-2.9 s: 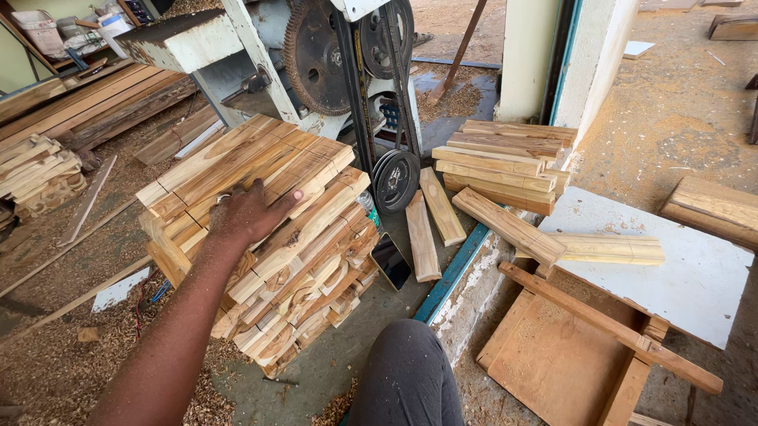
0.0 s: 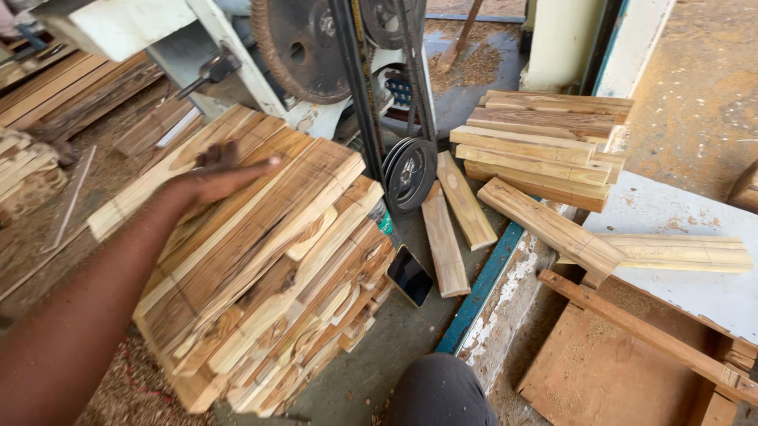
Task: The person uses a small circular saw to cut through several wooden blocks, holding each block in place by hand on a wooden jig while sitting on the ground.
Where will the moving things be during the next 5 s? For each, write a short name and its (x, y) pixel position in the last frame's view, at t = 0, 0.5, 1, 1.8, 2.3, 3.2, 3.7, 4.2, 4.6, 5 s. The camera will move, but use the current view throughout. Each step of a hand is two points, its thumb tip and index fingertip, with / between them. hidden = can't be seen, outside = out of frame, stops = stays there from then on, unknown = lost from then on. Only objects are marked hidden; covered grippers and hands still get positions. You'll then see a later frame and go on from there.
pale wooden block with an orange end: (444, 240) (444, 240) (444, 240) (430, 223) (528, 322) (578, 332) (588, 324) (595, 332) (595, 332) (597, 323)
tan wooden block with dark grain: (551, 226) (551, 226) (551, 226) (551, 226) (551, 226) (551, 226) (551, 226) (535, 210) (560, 274) (624, 369)
left hand: (276, 159)/(229, 135) (265, 188)/(219, 172) (374, 262)/(322, 199) (457, 253)/(415, 226) (595, 374)/(554, 343) (610, 357)/(598, 351) (625, 354)/(611, 344) (510, 217)/(555, 192) (545, 295)/(571, 264) (606, 394)/(631, 341)

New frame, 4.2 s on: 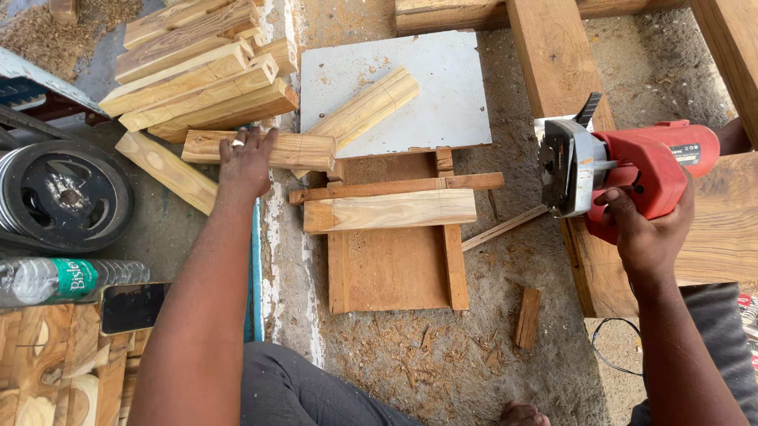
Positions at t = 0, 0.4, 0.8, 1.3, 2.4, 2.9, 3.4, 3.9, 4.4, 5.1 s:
red circular saw: (624, 169) (625, 171) (623, 165) (612, 167) (590, 163) (562, 208) (486, 300) (472, 293) (469, 284) (467, 273)
tan wooden block with dark grain: (259, 149) (305, 199) (396, 242) (392, 244) (388, 244) (384, 248) stops
left hand: (254, 167)/(272, 116) (319, 222)/(322, 178) (411, 264)/(401, 212) (398, 270)/(404, 202) (405, 278)/(404, 203) (406, 269)/(394, 194) stops
right hand: (614, 192)/(648, 167) (614, 194)/(649, 165) (605, 187)/(646, 155) (603, 190)/(635, 164) (590, 185)/(641, 139) (585, 205)/(604, 170) (501, 318)/(517, 288) (485, 314)/(501, 290) (482, 307)/(499, 283) (482, 292)/(495, 270)

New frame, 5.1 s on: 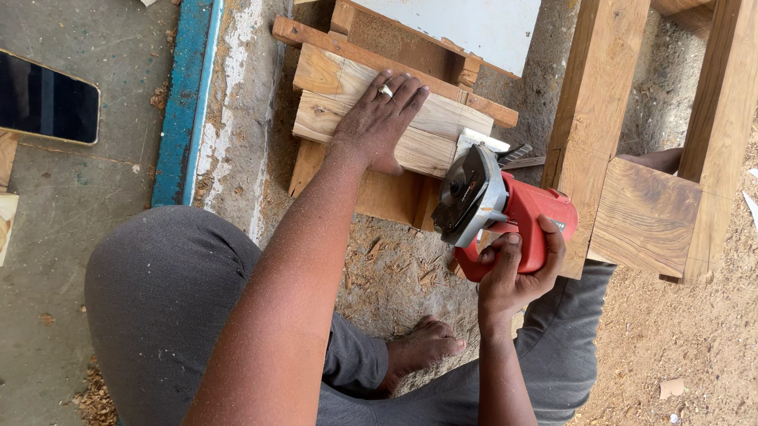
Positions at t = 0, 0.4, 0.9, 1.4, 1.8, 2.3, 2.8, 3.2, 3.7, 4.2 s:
red circular saw: (503, 211) (503, 202) (506, 191) (506, 177) (506, 168) (507, 157) (511, 138) (526, 93) (633, 120) (647, 142)
right hand: (515, 234)/(540, 218) (518, 226)/(543, 210) (521, 212)/(547, 195) (524, 198)/(550, 180) (526, 187)/(552, 169) (529, 177)/(553, 158) (534, 157)/(558, 137) (550, 101)/(577, 75) (671, 133)/(707, 105) (663, 146)/(696, 127)

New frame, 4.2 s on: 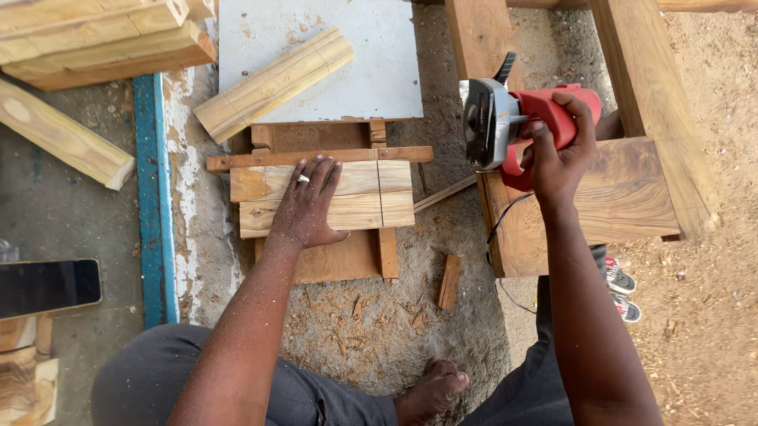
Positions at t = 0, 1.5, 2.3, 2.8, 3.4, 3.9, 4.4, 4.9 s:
red circular saw: (527, 128) (540, 114) (539, 121) (533, 123) (526, 124) stops
pale wooden block with an orange end: (321, 180) (332, 209) (334, 197) (333, 192) (326, 190) (324, 177) stops
tan wooden block with dark grain: (327, 214) (329, 243) (330, 238) (331, 228) (327, 225) (317, 213) stops
left hand: (345, 235)/(337, 163) (341, 201)/(338, 215) (342, 280)/(335, 190) (357, 256)/(351, 190) (350, 251)/(343, 184) (342, 236)/(342, 173) (334, 229)/(345, 183) (347, 240)/(326, 158)

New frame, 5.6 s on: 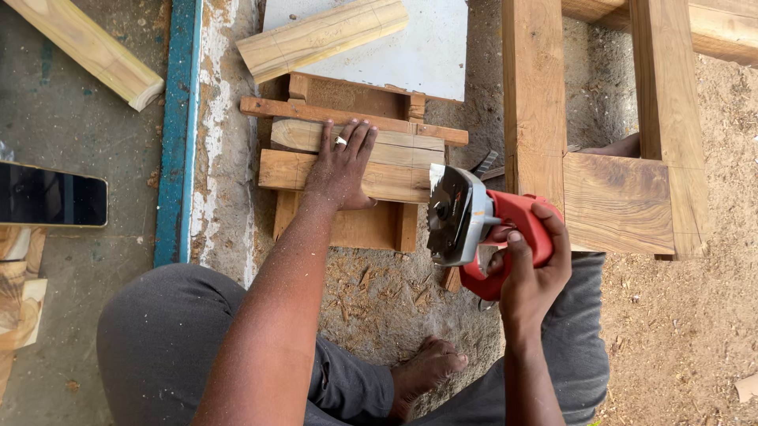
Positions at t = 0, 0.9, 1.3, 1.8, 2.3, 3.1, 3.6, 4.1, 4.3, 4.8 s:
red circular saw: (491, 227) (456, 237) (456, 229) (455, 220) (455, 214) (454, 202) (450, 190) (450, 180) (450, 175) (447, 156)
right hand: (515, 237)/(534, 208) (467, 257)/(485, 237) (468, 251)/(486, 231) (468, 241)/(487, 222) (469, 234)/(486, 214) (470, 220)/(485, 200) (468, 207)/(485, 187) (467, 196)/(484, 176) (468, 190)/(484, 169) (469, 167)/(483, 146)

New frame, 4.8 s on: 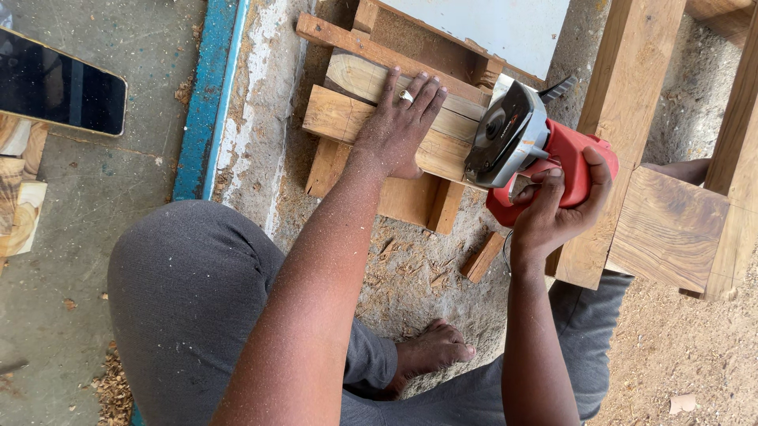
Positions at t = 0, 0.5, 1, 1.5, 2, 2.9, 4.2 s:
red circular saw: (537, 151) (549, 98) (662, 135) (680, 149) (695, 154) (703, 160) (686, 156)
pale wooden block with an orange end: (418, 101) (413, 103) (412, 100) (417, 98) (415, 140) (392, 137) (375, 129)
tan wooden block with dark grain: (398, 137) (398, 139) (394, 139) (397, 137) (398, 179) (419, 97) (399, 91)
left hand: (411, 175)/(440, 89) (410, 175)/(435, 87) (406, 175)/(434, 86) (411, 172)/(435, 81) (389, 210)/(437, 121) (388, 129)/(386, 97) (370, 109)/(361, 105)
right hand: (558, 170)/(585, 151) (575, 107)/(607, 81) (712, 153)/(748, 133) (699, 153)/(737, 135) (695, 152)/(736, 135) (702, 161)/(743, 142) (698, 159)/(736, 140)

